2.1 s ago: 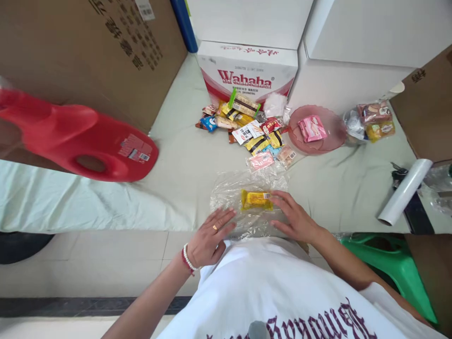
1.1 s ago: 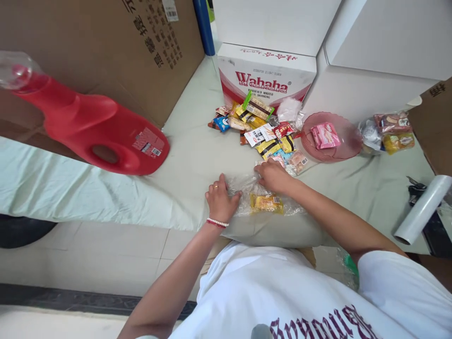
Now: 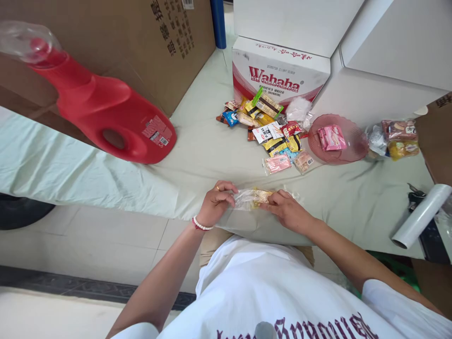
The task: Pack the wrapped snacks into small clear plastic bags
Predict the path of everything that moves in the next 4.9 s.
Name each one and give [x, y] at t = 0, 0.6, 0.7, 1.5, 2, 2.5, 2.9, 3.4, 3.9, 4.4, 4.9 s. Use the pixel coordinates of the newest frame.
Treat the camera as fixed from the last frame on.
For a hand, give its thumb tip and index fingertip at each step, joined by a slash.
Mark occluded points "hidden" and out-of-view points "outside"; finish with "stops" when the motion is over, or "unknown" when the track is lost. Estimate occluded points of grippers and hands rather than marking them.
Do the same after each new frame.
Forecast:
yellow wrapped snack: [260, 198] [264, 198] [264, 198] [269, 196] [302, 185] [326, 135] stops
clear plastic wrap sheet: [256, 198] [261, 200] [261, 199] [270, 196] [303, 185] [326, 135] stops
bundle of bagged snacks: [394, 139] [394, 139] [394, 139] [394, 139] [394, 139] [394, 139] [391, 135] [408, 141] [417, 120] [420, 117] [420, 117]
left hand: [229, 199]/[233, 206] [239, 204]/[234, 205] [243, 203]/[238, 206] [269, 199]/[262, 187] [279, 216]/[281, 189] [245, 207]/[241, 194] [250, 210]/[255, 208] [250, 209]/[255, 207] [250, 208]/[254, 206] [249, 209]/[255, 207] [247, 212]/[254, 209]
right hand: [274, 207]/[259, 207] [275, 209]/[258, 205] [274, 208]/[258, 205] [281, 196]/[274, 195] [309, 186]/[306, 176] [327, 135]/[335, 135] [374, 151]/[375, 148] [400, 163]/[396, 163] [398, 131]/[402, 132] [423, 118]/[413, 114] [293, 106]/[288, 105]

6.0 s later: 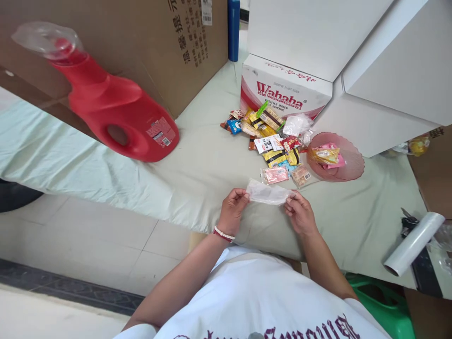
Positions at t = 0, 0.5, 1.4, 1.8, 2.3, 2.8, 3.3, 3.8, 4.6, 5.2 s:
clear plastic wrap sheet: [268, 193] [264, 210] [268, 213] [270, 215] [271, 206] [271, 222] [270, 216] [273, 212] [280, 211] [280, 209]
left hand: [251, 194]/[248, 196] [257, 206]/[260, 205] [250, 204]/[253, 202] [260, 205]/[264, 204] [247, 211]/[250, 211] [260, 226]/[266, 214] [254, 216]/[256, 196] [260, 200]/[254, 199] [264, 174]/[260, 187] [267, 178]/[264, 185]
right hand: [284, 200]/[284, 202] [271, 213]/[266, 199] [265, 204]/[264, 204] [269, 206]/[265, 205] [301, 204]/[295, 200] [278, 228]/[279, 210] [285, 214]/[284, 217] [280, 202]/[275, 200] [291, 208]/[289, 212] [298, 211]/[294, 216]

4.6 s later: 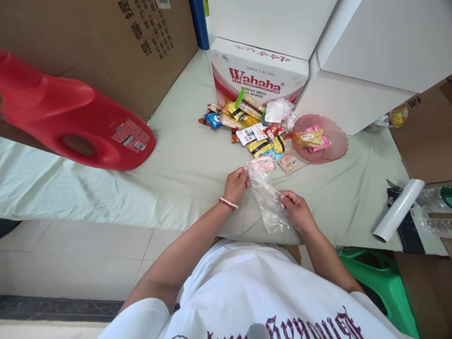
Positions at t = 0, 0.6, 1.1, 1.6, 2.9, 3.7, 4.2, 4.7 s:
clear plastic wrap sheet: [268, 200] [269, 198] [270, 195] [266, 197] [269, 207] stops
left hand: [248, 165]/[247, 179] [252, 169]/[250, 176] [252, 182]/[252, 188] [247, 183]/[242, 175] [273, 192]/[267, 192] [261, 194]/[261, 200] [256, 185]/[257, 183] [247, 184]/[251, 182]
right hand: [279, 195]/[278, 200] [287, 197]/[284, 203] [273, 167]/[270, 172] [274, 171]/[273, 172] [271, 191]/[268, 189] [271, 192]/[271, 193] [285, 194]/[280, 196] [265, 181]/[262, 179]

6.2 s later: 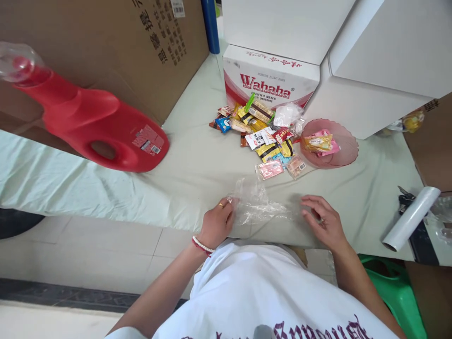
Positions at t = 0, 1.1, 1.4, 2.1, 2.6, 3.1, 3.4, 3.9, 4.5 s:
orange cracker packet: hidden hidden hidden [278, 132] [260, 135] [255, 196] [258, 200] stops
light blue snack packet: [281, 160] [281, 160] [281, 160] [281, 160] [281, 160] [281, 160] [282, 160] [283, 161] [290, 154]
left hand: [233, 210]/[238, 204] [241, 175]/[240, 180] [215, 172]/[210, 171] [240, 201]/[240, 182] [243, 205]/[239, 181] [238, 210]/[232, 184] [231, 209]/[232, 188] [234, 226]/[238, 205] [227, 221]/[229, 200]
right hand: [300, 216]/[295, 206] [293, 184]/[290, 195] [292, 190]/[291, 202] [270, 140]/[269, 140] [260, 138]/[256, 136] [259, 205]/[253, 189] [277, 169]/[271, 166] [288, 169]/[279, 157] [297, 157]/[293, 149]

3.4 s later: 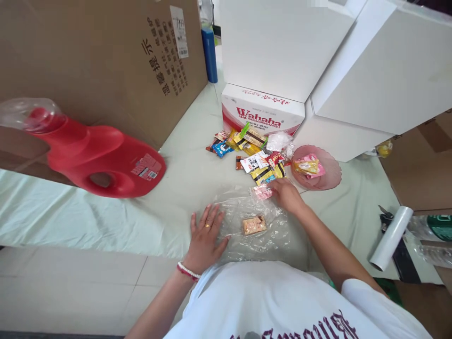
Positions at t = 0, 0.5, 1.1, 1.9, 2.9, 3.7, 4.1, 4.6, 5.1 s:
clear plastic wrap sheet: [253, 224] [253, 224] [253, 224] [253, 224] [249, 230] [246, 216] [244, 210] [250, 213] [253, 212]
light blue snack packet: [275, 183] [275, 183] [281, 179] [247, 225] [249, 221] [249, 221] [249, 221] [253, 217] [253, 219]
left hand: [227, 235]/[228, 213] [229, 252]/[233, 230] [222, 247]/[224, 225] [222, 244]/[225, 226] [217, 261]/[230, 239] [214, 225]/[218, 231] [198, 213]/[200, 211] [247, 224]/[254, 216] [245, 225]/[252, 219]
right hand: [270, 193]/[265, 189] [281, 191]/[272, 180] [288, 183]/[284, 174] [255, 235]/[245, 215] [269, 258]/[264, 247] [273, 219]/[274, 223] [273, 214]/[282, 225] [279, 211]/[285, 220] [262, 190]/[259, 192]

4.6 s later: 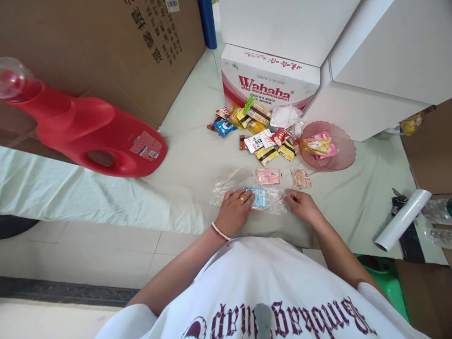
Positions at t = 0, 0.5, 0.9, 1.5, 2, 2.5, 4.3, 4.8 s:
clear plastic wrap sheet: [254, 193] [258, 192] [255, 193] [245, 195] [252, 198] [260, 198] [323, 162] hidden
light blue snack packet: [257, 197] [257, 199] [258, 200] [253, 194] [254, 196] [255, 194] [321, 159] hidden
left hand: [251, 203]/[259, 196] [249, 204]/[257, 198] [250, 203]/[256, 199] [247, 204]/[249, 207] [219, 186]/[216, 185] [252, 199]/[257, 206] [220, 213]/[218, 206] [217, 215]/[222, 214]
right hand: [285, 192]/[290, 201] [268, 171]/[265, 172] [261, 177]/[259, 172] [254, 209]/[247, 210] [254, 214]/[238, 211] [255, 224]/[244, 216] [322, 143]/[329, 144] [286, 115]/[286, 120]

